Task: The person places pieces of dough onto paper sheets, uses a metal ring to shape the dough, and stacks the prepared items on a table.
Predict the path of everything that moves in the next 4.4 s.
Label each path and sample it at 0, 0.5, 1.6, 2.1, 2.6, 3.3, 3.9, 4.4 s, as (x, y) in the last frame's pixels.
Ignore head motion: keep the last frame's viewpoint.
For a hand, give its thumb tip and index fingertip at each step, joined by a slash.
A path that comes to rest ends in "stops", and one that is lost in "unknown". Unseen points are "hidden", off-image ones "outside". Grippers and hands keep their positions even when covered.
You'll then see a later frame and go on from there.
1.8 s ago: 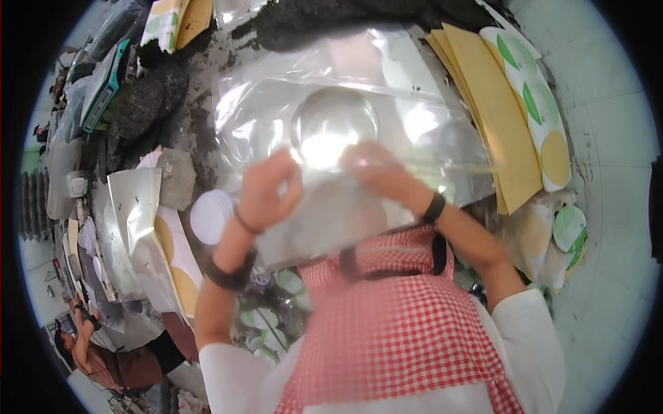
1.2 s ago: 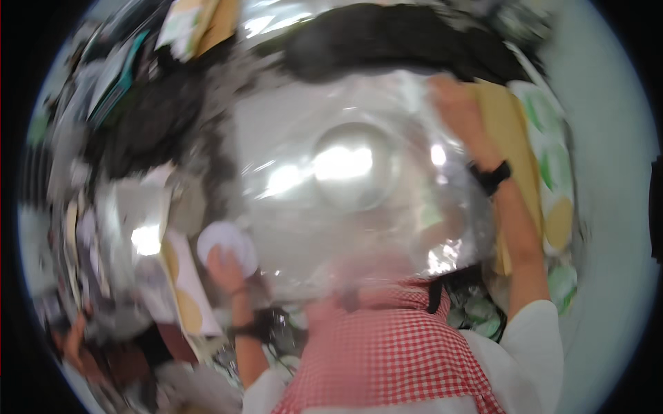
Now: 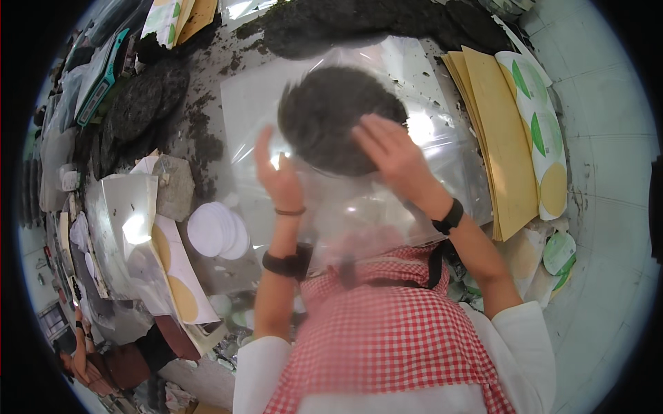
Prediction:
metal ring: (338, 143) (338, 143) (338, 143) (338, 143) (336, 167) (337, 172) (333, 175) (333, 175)
clear wrapping film: (357, 181) (357, 181) (340, 183) (316, 177) (336, 151) (341, 165) (347, 174) (347, 174)
dark round cake: (340, 120) (336, 139) (333, 164) (330, 166) (336, 167) (338, 171) (332, 174) (332, 174)
round green and white sticker: (544, 135) (544, 135) (544, 135) (544, 135) (544, 135) (544, 135) (536, 130) (575, 130)
left hand: (298, 151)/(291, 125) (339, 172)/(325, 109) (328, 184)/(334, 161) (301, 214)/(281, 195) (336, 192)/(338, 173) (340, 178)/(329, 142) (335, 175)/(338, 151) (338, 174)/(334, 144)
right hand: (375, 149)/(363, 127) (351, 151)/(332, 108) (403, 263)/(387, 251) (344, 208)/(342, 208) (340, 175)/(353, 136) (331, 179)/(331, 169) (525, 145)/(528, 139) (590, 145)/(589, 149)

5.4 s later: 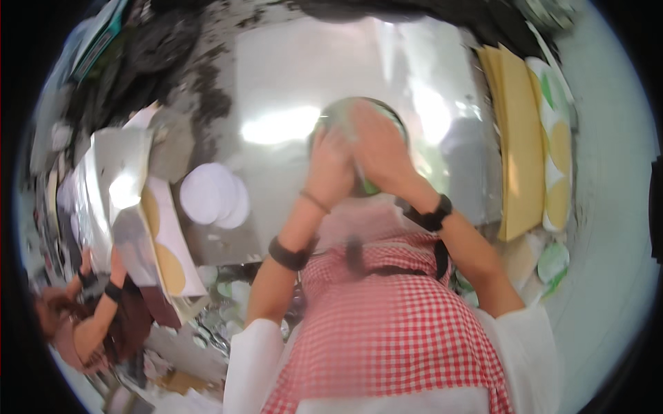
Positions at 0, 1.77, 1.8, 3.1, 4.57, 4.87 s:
metal ring: (359, 145) (539, 137) (534, 135) stops
stack of clear plastic sheets: (121, 191) (144, 184) (141, 191) (345, 142) (366, 117) (360, 139)
left hand: (360, 154)/(358, 129) (158, 277)/(164, 279) (159, 275)/(165, 275) (319, 257)/(298, 241) (302, 126)/(308, 101) (248, 170)/(246, 143)
right hand: (351, 146)/(354, 113) (513, 164)/(515, 155) (510, 166)/(512, 157) (468, 161)/(441, 133) (469, 170)/(473, 144) (482, 162)/(485, 140)

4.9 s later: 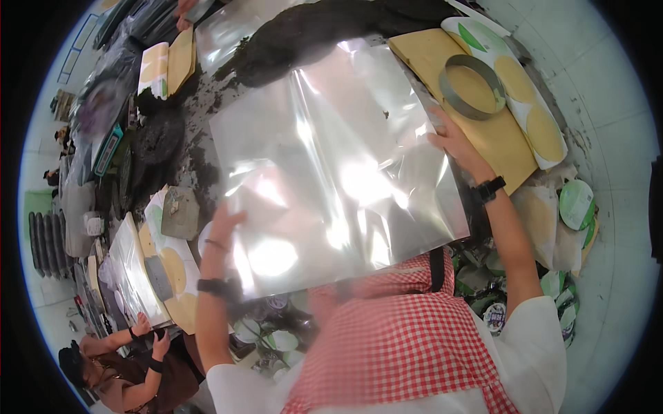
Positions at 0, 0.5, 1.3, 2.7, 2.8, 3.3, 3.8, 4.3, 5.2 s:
metal ring: (472, 88) (472, 88) (340, 135) (320, 207) (311, 151) (308, 157) stops
clear wrapping film: hidden hidden hidden (332, 145) (328, 152) (330, 166) stops
round purple and white label: hidden hidden (207, 237) (207, 237) (207, 237) (219, 240) (222, 261) (175, 250) hidden
dark round cake: hidden hidden hidden hidden hidden hidden (413, 5) outside (308, 142)
left hand: (241, 218)/(235, 198) (248, 214)/(234, 194) (315, 258)/(317, 236) (260, 146)/(250, 156) (278, 189)/(262, 186) (243, 239)/(236, 233) (219, 255)/(215, 256) (154, 230)/(158, 230) (318, 173)/(291, 117)
right hand: (427, 136)/(421, 116) (415, 110)/(415, 94) (357, 169)/(355, 168) (364, 228)/(359, 229) (347, 198)/(335, 195) (399, 220)/(379, 194) (405, 17)/(412, 8) outside (330, 154)/(300, 114)

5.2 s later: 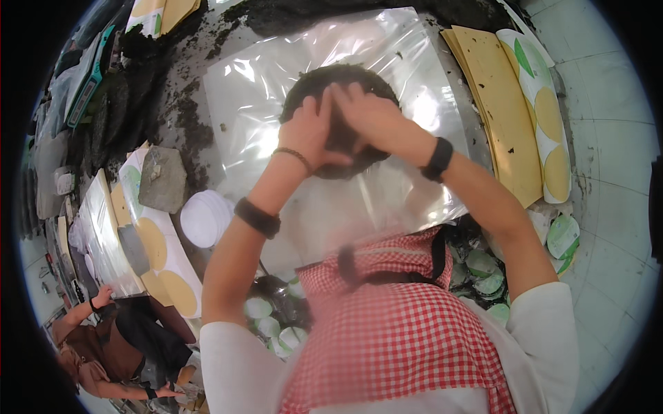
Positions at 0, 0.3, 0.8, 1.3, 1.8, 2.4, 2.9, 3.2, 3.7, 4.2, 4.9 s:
clear wrapping film: (342, 150) (342, 150) (345, 150) (344, 156) (346, 126) (318, 115) (336, 143) (334, 141) (335, 147) stops
dark round cake: (340, 120) (337, 128) (335, 146) (341, 150) (339, 142) (335, 150) (329, 151) (329, 142) (332, 146) stops
round green and white sticker: (528, 58) (528, 58) (528, 58) (528, 58) (528, 58) (528, 58) (528, 58) (528, 58) (528, 58) (534, 63) (406, 46)
left hand: (345, 157)/(327, 87) (338, 160)/(324, 96) (342, 174)/(367, 135) (374, 265)/(382, 241) (346, 162)/(336, 137) (309, 119)/(270, 101) (342, 164)/(317, 112) (343, 141)/(347, 116) (348, 168)/(343, 125) (346, 153)/(345, 129) (339, 147)/(331, 118)
right hand: (360, 138)/(338, 86) (344, 132)/(332, 98) (433, 189)/(431, 174) (365, 214)/(351, 195) (359, 189)/(358, 186) (343, 142)/(344, 121) (338, 148)/(338, 139) (360, 179)/(362, 149) (507, 95)/(509, 95) (524, 68)/(530, 66) (442, 112)/(432, 85)

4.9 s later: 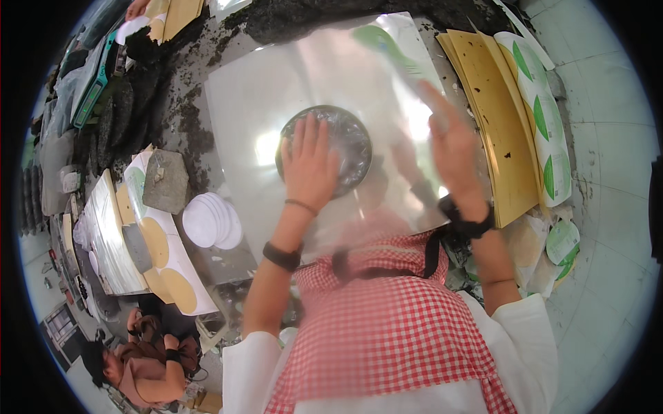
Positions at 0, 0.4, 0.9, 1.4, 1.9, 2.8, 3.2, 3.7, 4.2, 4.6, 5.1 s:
metal ring: (324, 151) (324, 151) (324, 151) (329, 152) (413, 143) (395, 122) (394, 130) (397, 130) (396, 131) (332, 281) (325, 143)
dark round cake: (324, 151) (324, 151) (324, 151) (327, 153) (341, 160) (341, 160) hidden hidden hidden hidden hidden
round green and white sticker: (388, 54) (319, 154) (319, 153) (326, 154) (341, 160) (341, 160) hidden hidden hidden hidden hidden
clear wrapping film: hidden hidden hidden hidden hidden (329, 173) (329, 175) (332, 170) (332, 172) (346, 155) (327, 155)
left hand: (332, 153)/(323, 124) (348, 175)/(337, 143) (262, 142)/(271, 125) (363, 167)/(356, 137) (436, 201)/(455, 168) (299, 238)/(301, 230) (310, 247)/(309, 238) (314, 250)/(310, 243) (312, 246)/(306, 243) (295, 162)/(294, 158) (318, 258)/(320, 247)
right hand: (427, 117)/(417, 91) (347, 184)/(340, 153) (297, 157)/(293, 128) (353, 124)/(356, 114) (454, 151)/(459, 138) (395, 163)/(394, 155) (397, 170)/(397, 159) (396, 167)/(396, 163) (395, 168)/(395, 164) (398, 274)/(381, 272) (368, 242)/(360, 214)

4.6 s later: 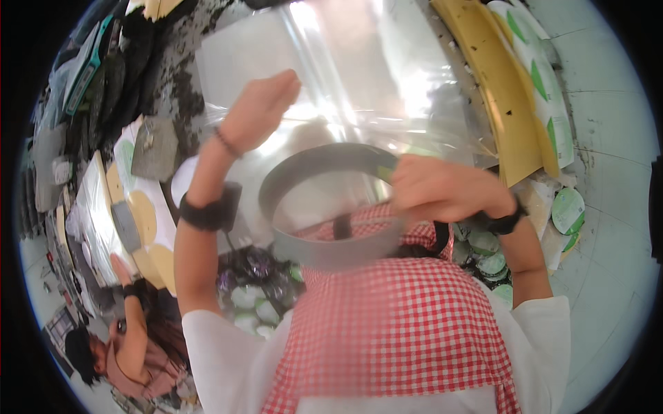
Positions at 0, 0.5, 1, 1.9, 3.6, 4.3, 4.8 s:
metal ring: (334, 204) (325, 84) (325, 84) (325, 84) (325, 84) (325, 84) (320, 98)
clear wrapping film: (347, 103) (326, 111) (342, 100) (342, 100) (343, 102) (314, 98) (308, 81)
round purple and white label: (189, 181) (189, 181) (199, 180) (320, 66) hidden hidden hidden
dark round cake: hidden hidden hidden outside (323, 105) stops
left hand: (293, 97)/(293, 95) (315, 214)/(318, 201) (198, 188)/(194, 189) (308, 91)/(327, 68) (350, 131)/(352, 97) (325, 144)/(311, 112) (333, 130)/(332, 111)
right hand: (410, 217)/(390, 214) (372, 191)/(363, 158) outside outside (411, 126)/(387, 126) (325, 151)/(336, 142) (313, 113)/(310, 91)

